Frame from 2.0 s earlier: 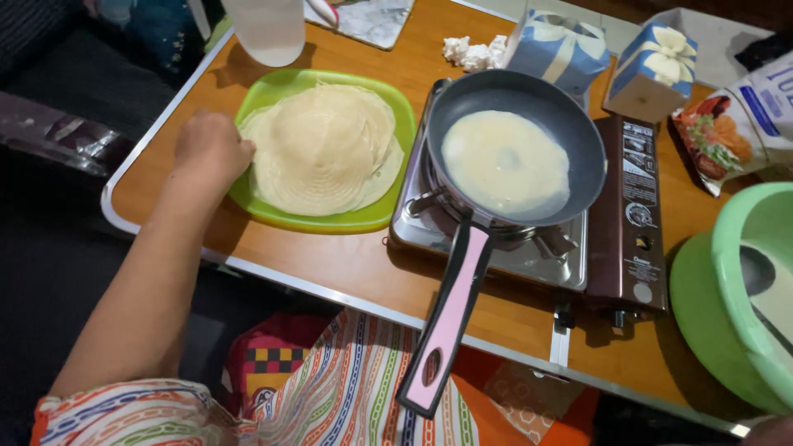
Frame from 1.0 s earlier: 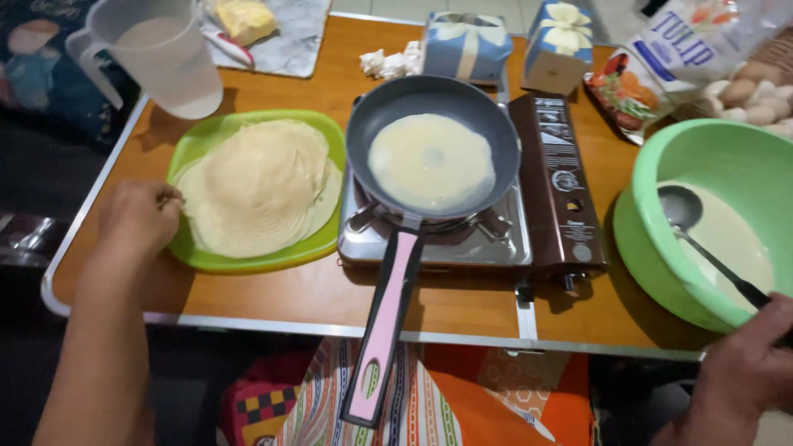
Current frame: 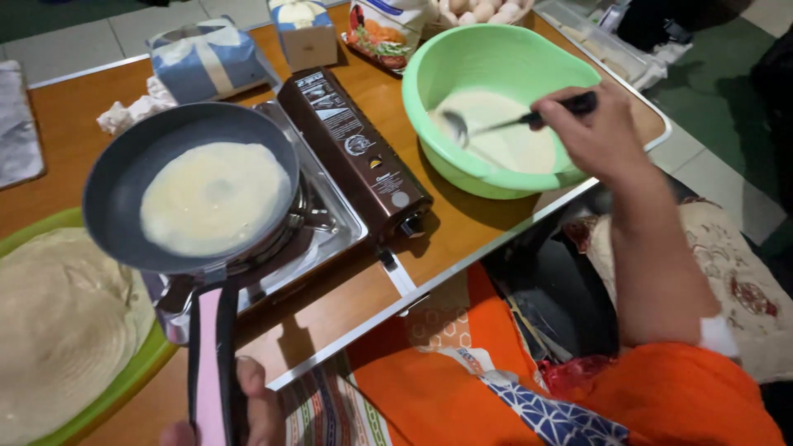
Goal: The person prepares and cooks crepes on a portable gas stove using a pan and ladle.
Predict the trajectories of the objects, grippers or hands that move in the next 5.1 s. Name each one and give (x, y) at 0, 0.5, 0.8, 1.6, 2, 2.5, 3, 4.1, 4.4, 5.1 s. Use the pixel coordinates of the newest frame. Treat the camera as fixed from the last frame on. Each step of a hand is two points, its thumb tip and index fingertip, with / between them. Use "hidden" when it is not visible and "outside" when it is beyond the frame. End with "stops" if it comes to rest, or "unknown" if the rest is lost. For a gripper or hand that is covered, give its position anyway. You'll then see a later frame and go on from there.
metal ladle with black handle: (508, 124) (518, 109) (579, 120) (526, 113) (519, 92) (548, 84) (501, 128) (580, 109) (561, 168) (580, 116)
green plastic mixing bowl: (502, 111) (502, 111) (502, 111) (502, 111) (502, 111) (477, 103) (487, 103) (502, 99) stops
left hand: (166, 427)/(253, 378) outside/(237, 396) outside/(242, 408) outside/(240, 411) (382, 292)/(408, 278) (436, 116)/(368, 97) (448, 137)/(417, 103) (457, 146)/(429, 108) (457, 149)/(429, 107) (454, 149)/(423, 111)
right hand: (546, 107)/(544, 107) (559, 91)/(559, 100) (616, 102)/(609, 111) (577, 92)/(569, 100) (552, 79)/(558, 86) (571, 44)/(589, 54) (540, 144)/(530, 125) (592, 141)/(593, 122) (608, 157)/(602, 153) (646, 168)/(634, 150)

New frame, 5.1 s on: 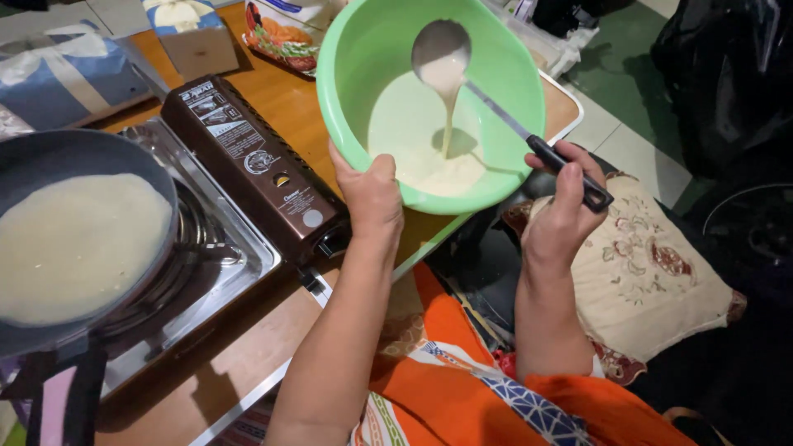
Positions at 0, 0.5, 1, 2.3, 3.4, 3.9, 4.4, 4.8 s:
metal ladle with black handle: (506, 118) (507, 117) (515, 178) (461, 127) (435, 99) (467, 77) (450, 94) (420, 110)
green plastic mixing bowl: (431, 102) (432, 112) (432, 112) (449, 117) (456, 123) (457, 127) (451, 124) (450, 123)
left hand: (386, 157)/(351, 119) (389, 162)/(353, 121) (387, 161)/(355, 118) (393, 166)/(364, 128) (396, 168)/(372, 128) stops
right hand: (571, 166)/(560, 148) (522, 172)/(531, 155) (531, 176)/(544, 174) (464, 154)/(468, 137) (452, 121)/(449, 105) (473, 89)/(475, 80) (468, 102)/(469, 93) (445, 111)/(444, 102)

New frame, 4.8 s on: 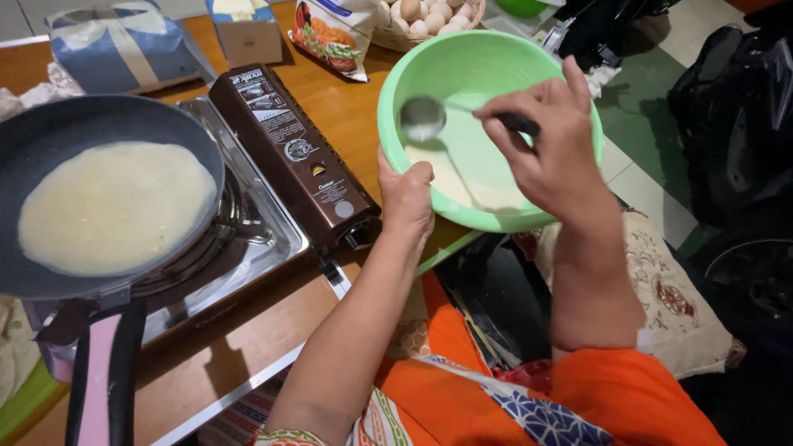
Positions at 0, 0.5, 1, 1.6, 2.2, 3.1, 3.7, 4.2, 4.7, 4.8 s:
metal ladle with black handle: (468, 111) (478, 87) (481, 88) (492, 84) (540, 103) (568, 173) (558, 118) (506, 100) (544, 148) (553, 164)
green plastic mixing bowl: (488, 130) (490, 127) (490, 125) (488, 125) (477, 125) (479, 119) (471, 121) (467, 121) stops
left hand: (428, 167)/(408, 129) (430, 165)/(412, 130) (427, 164)/(405, 125) (426, 164)/(407, 125) (432, 155)/(408, 118) (449, 144)/(405, 101) (434, 142)/(401, 103) (430, 144)/(402, 106) stops
right hand: (494, 115)/(494, 106) (506, 105)/(504, 98) (503, 99)/(505, 93) (513, 93)/(513, 87) (570, 125)/(571, 117) (620, 139)/(607, 147) (662, 117)/(638, 114) (531, 143)/(531, 133) (570, 166)/(561, 154) (582, 176)/(576, 160)

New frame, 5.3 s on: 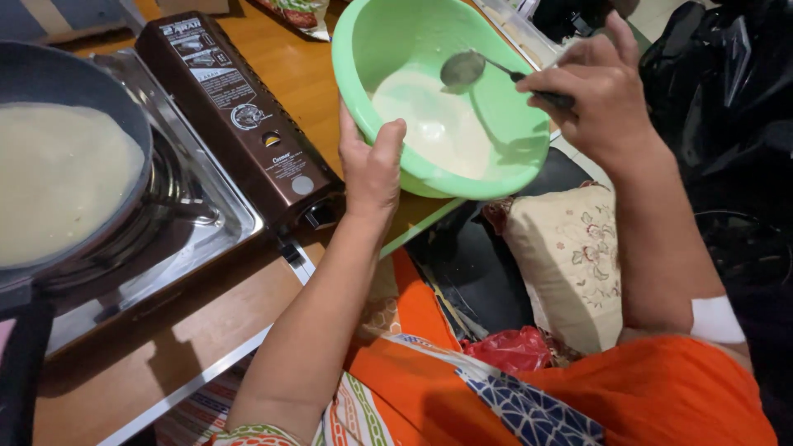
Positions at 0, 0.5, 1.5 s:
metal ladle with black handle: (506, 71) (523, 87) (561, 150)
right hand: (540, 106)/(532, 95) (552, 121)/(555, 105) (597, 171)/(605, 160)

